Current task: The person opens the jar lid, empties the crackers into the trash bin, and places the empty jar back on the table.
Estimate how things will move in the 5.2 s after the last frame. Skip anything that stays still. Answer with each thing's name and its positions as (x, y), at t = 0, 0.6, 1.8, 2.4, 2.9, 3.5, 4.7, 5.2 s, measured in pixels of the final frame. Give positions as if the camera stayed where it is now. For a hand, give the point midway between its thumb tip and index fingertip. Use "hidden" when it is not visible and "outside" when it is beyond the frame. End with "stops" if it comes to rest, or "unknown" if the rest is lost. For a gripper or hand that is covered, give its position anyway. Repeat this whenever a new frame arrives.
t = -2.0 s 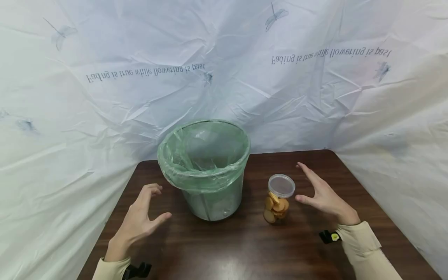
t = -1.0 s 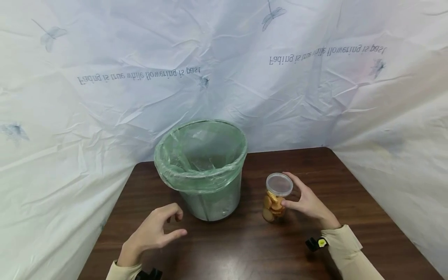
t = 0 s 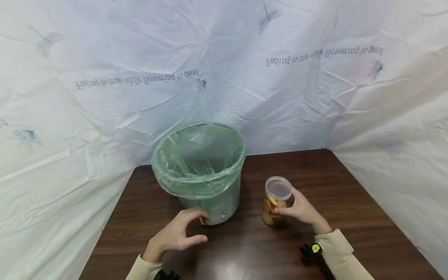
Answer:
clear plastic jar of crackers: (275, 205) (275, 206) (274, 209) (270, 214) (270, 214) (269, 213) (265, 224) (265, 224)
translucent round jar lid: (279, 187) (279, 187) (278, 190) (274, 195) (273, 196) (274, 196) (269, 204) (269, 204)
left hand: (210, 233) (215, 230) (218, 222) (224, 227) (226, 229) (227, 226) (232, 226) (234, 225)
right hand: (277, 199) (277, 201) (275, 207) (271, 213) (271, 213) (271, 213) (266, 223) (266, 223)

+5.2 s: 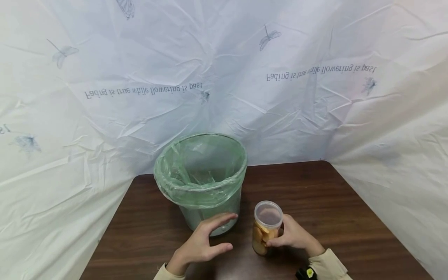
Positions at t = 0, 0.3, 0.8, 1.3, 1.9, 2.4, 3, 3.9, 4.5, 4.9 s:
left hand: (235, 232) (236, 232) (238, 231) (238, 231) (241, 231) (241, 232) (241, 232) (243, 230) (246, 228) (247, 223)

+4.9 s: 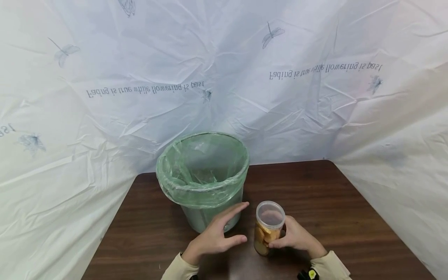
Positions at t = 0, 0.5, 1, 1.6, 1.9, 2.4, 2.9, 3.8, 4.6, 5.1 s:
left hand: (248, 223) (250, 220) (254, 220) (257, 218) (258, 218) (261, 217) (264, 217) (267, 217) (273, 215) (275, 216)

